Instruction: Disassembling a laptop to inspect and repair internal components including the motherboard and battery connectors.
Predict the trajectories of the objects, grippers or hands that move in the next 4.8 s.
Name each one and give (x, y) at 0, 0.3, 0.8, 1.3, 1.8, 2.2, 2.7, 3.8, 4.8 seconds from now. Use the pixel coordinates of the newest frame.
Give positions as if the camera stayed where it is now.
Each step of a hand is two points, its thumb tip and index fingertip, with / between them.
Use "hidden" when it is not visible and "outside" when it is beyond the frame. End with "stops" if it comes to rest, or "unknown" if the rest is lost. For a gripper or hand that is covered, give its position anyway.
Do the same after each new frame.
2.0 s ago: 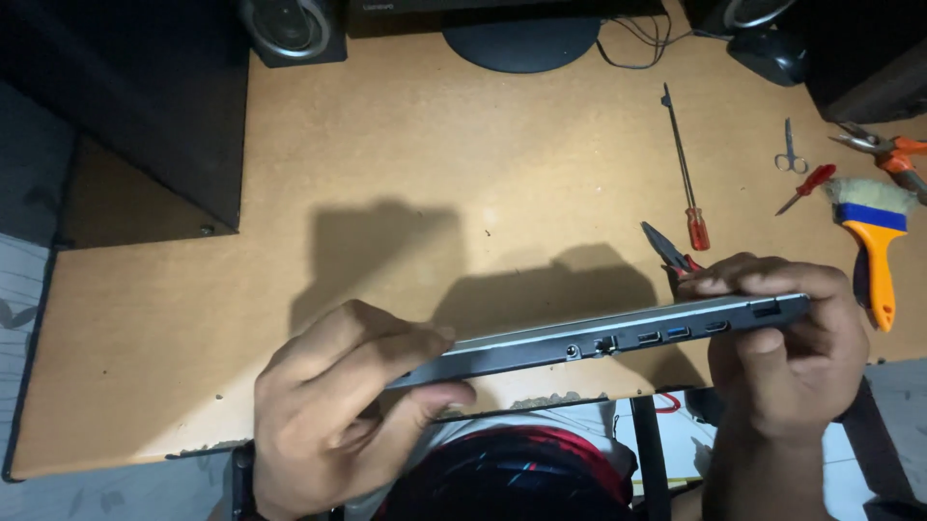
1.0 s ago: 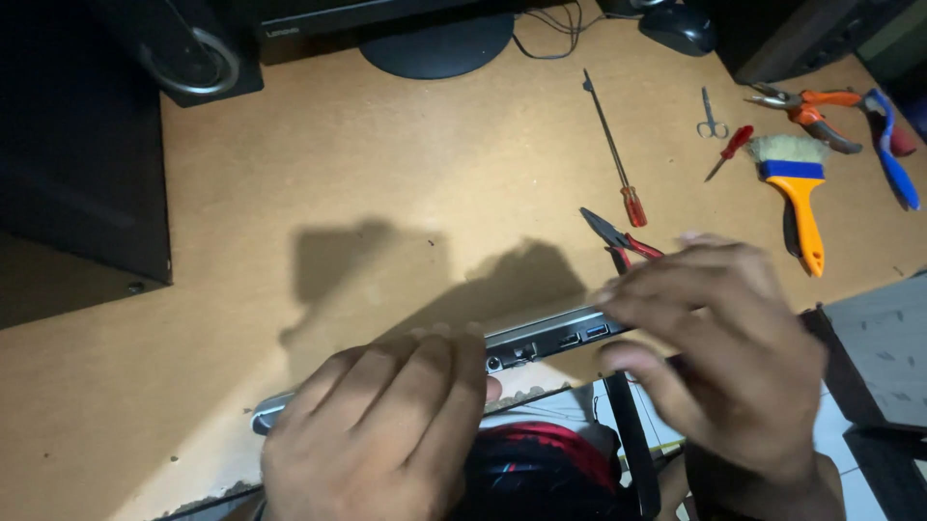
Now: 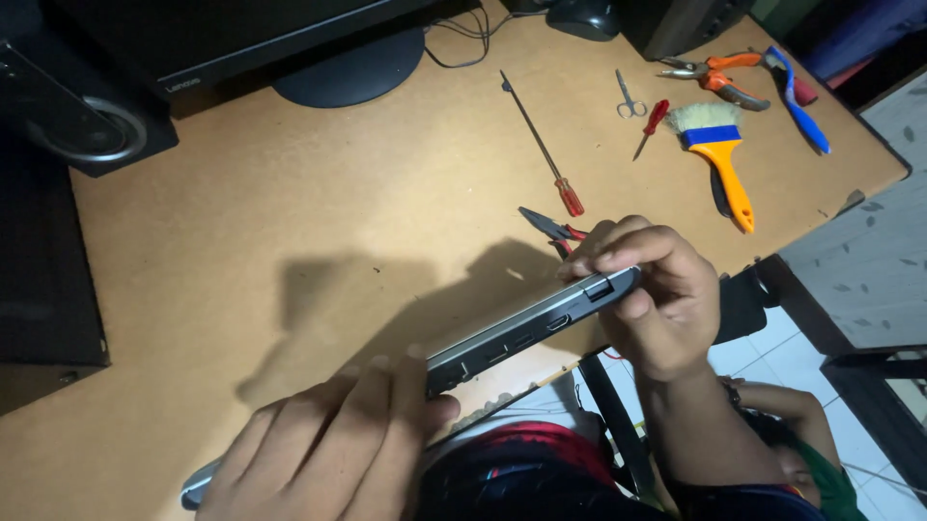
silver Acer laptop: (442, 365) (441, 366) (423, 364) (429, 366) (449, 374) (423, 379) (373, 403) (396, 385) (377, 374)
left hand: (452, 397)/(421, 366) (442, 405)/(416, 362) (437, 404)/(410, 372) (433, 405)/(387, 370) (238, 498)/(242, 471) outside/(251, 478) outside/(259, 490) outside/(376, 459) (366, 452)/(391, 406)
right hand: (630, 301)/(602, 268) (627, 305)/(602, 273) (611, 331)/(584, 278) (602, 324)/(585, 283) (608, 308)/(604, 279) (609, 342)/(609, 284) (445, 445)/(455, 385) (475, 431)/(492, 374) (531, 403)/(545, 328)

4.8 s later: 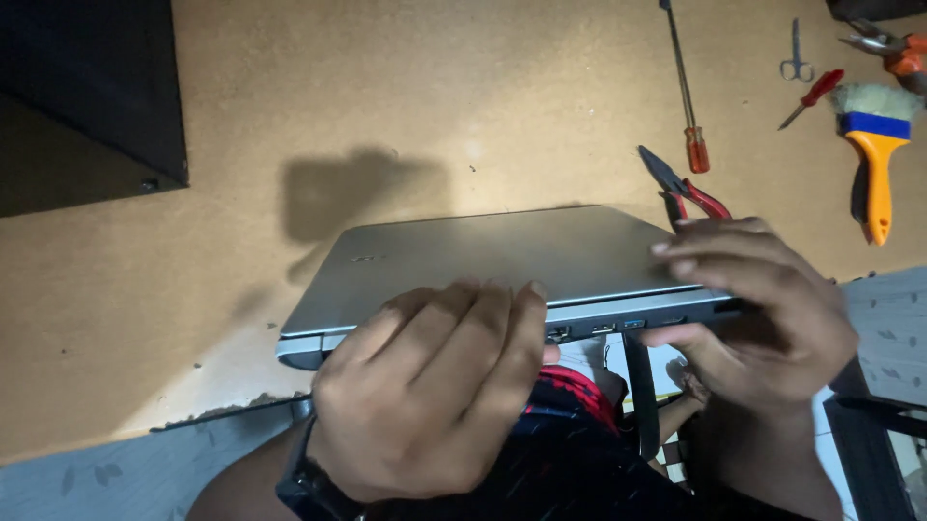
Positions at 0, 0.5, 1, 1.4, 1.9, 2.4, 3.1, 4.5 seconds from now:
silver Acer laptop: (500, 268) (502, 258) (526, 261) (510, 273) (543, 232) (502, 152) (520, 137) (723, 168)
black laptop bottom cover: hidden hidden hidden hidden hidden (503, 155) (521, 140) (725, 178)
left hand: (518, 338)/(537, 301) (585, 328)/(576, 301) (463, 341)/(432, 267) (324, 310)/(317, 286) (314, 286)/(312, 234) (162, 265)/(228, 244) (311, 275)/(329, 204) (530, 401)/(543, 313)
right hand: (632, 345)/(687, 272) (628, 339)/(665, 289) (636, 324)/(683, 270) (657, 305)/(693, 252) (659, 218)/(655, 189) (776, 194)/(751, 100) (664, 240)/(616, 180) (628, 371)/(628, 250)

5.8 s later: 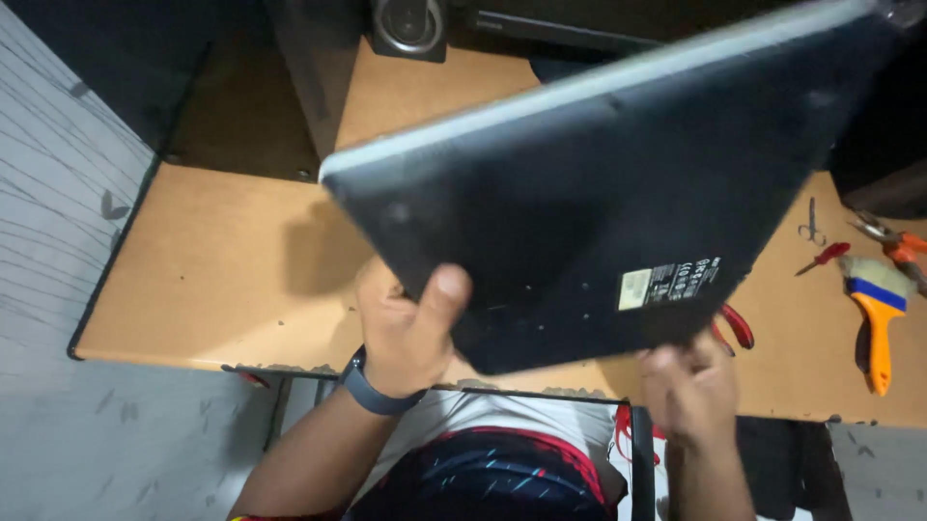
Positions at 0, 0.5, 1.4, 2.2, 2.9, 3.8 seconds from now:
silver Acer laptop: (594, 195) (646, 308) (666, 333) (542, 275) (534, 272) (563, 258)
left hand: (456, 275)/(459, 265) (536, 350)/(567, 287) (525, 353)/(546, 301) (572, 359)/(606, 319) (567, 348)/(606, 327) (560, 342)/(582, 303)
right hand: (658, 355)/(667, 327) (831, 331)/(800, 222) outside/(903, 246) (656, 359)/(606, 306) (633, 342)/(603, 308) (667, 319)/(660, 292)

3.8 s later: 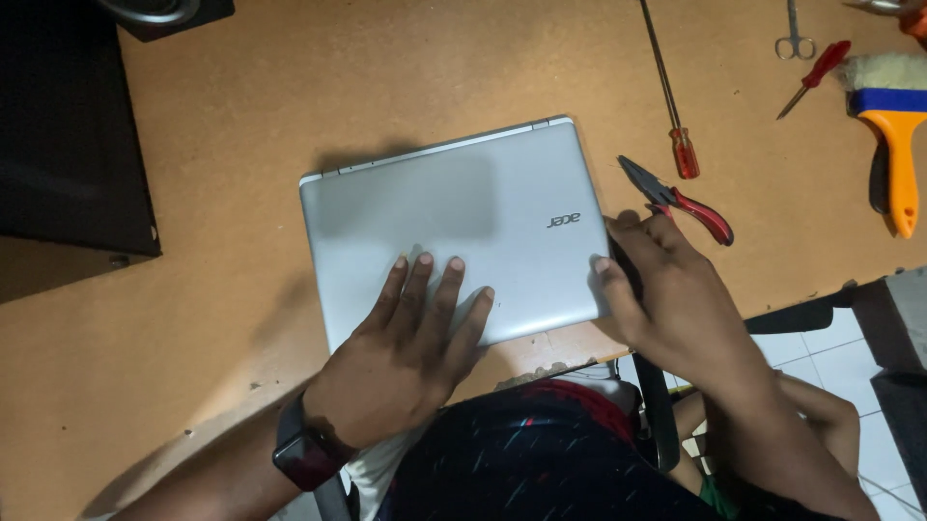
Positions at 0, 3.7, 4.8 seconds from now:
silver Acer laptop: (456, 239) (442, 222) (446, 198)
left hand: (481, 349)/(488, 299) (263, 29)/outside unknown
right hand: (606, 267)/(596, 224) (578, 140)/(574, 138) (560, 102)/(621, 137)

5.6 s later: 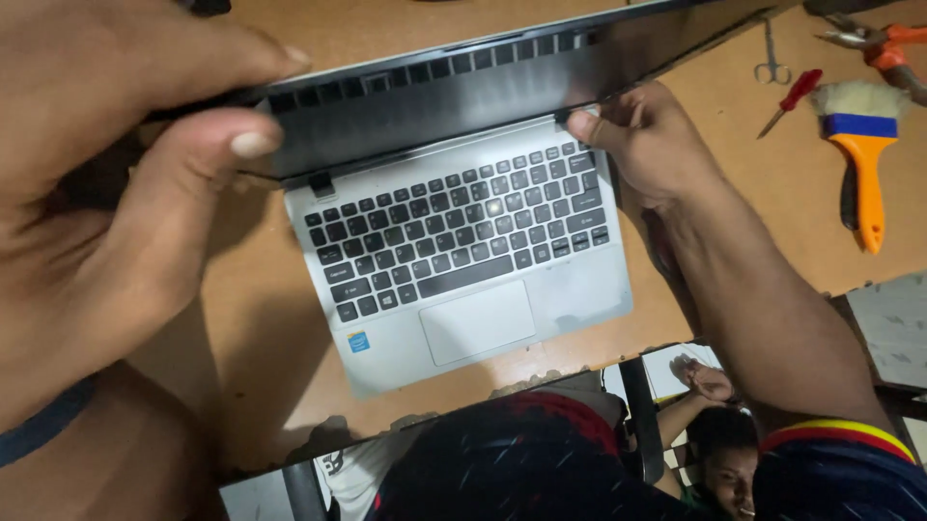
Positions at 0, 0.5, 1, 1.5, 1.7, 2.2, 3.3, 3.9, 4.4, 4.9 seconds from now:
silver Acer laptop: (456, 217) (452, 219) (504, 211) (492, 250) (492, 247) (491, 254) (449, 239) (421, 234) (438, 319) (443, 324)
right hand: (570, 114)/(606, 130) (554, 127)/(587, 119) (600, 121)/(578, 108) (566, 120)/(560, 103) (577, 112)/(552, 96) (584, 101)/(553, 94) (580, 107)/(563, 80) (630, 179)/(640, 119) (625, 283)/(642, 255) (609, 331)/(622, 288)

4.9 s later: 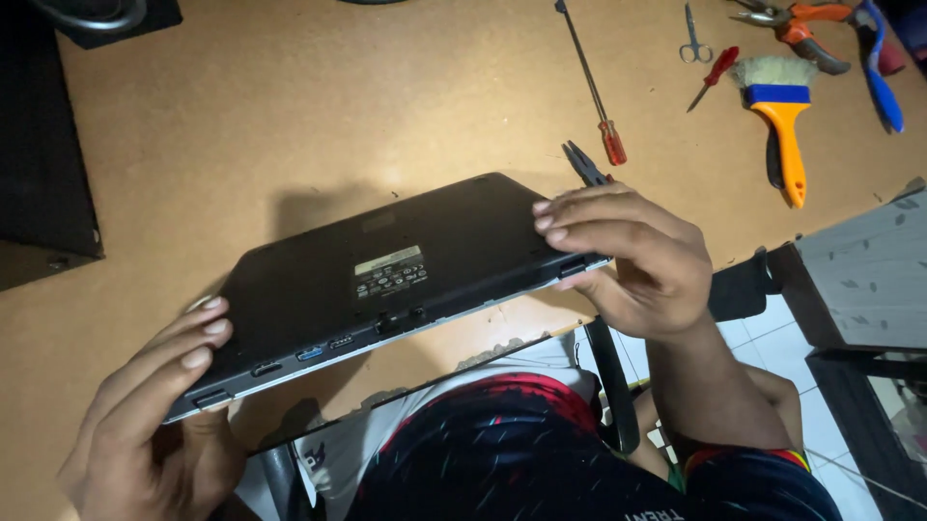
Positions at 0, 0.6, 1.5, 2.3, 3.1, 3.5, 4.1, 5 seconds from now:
silver Acer laptop: (394, 289) (396, 289) (379, 262) (403, 267) (390, 267) stops
black laptop bottom cover: (391, 272) (387, 276) (375, 254) (402, 264) (391, 264) (391, 262) (383, 254) (371, 154)
left hand: (217, 396)/(202, 352) (230, 416)/(248, 373) (217, 359)/(211, 317) (297, 419)/(330, 362) (345, 405)/(303, 329) (348, 398)/(305, 323) (312, 391)/(258, 320) (268, 314)/(197, 256)
right hand: (549, 284)/(555, 241) (556, 288)/(556, 266) (533, 267)/(550, 237) (539, 312)/(526, 289) (544, 329)/(514, 295) (553, 319)/(504, 296) (564, 281)/(528, 245) (564, 128)/(520, 107)

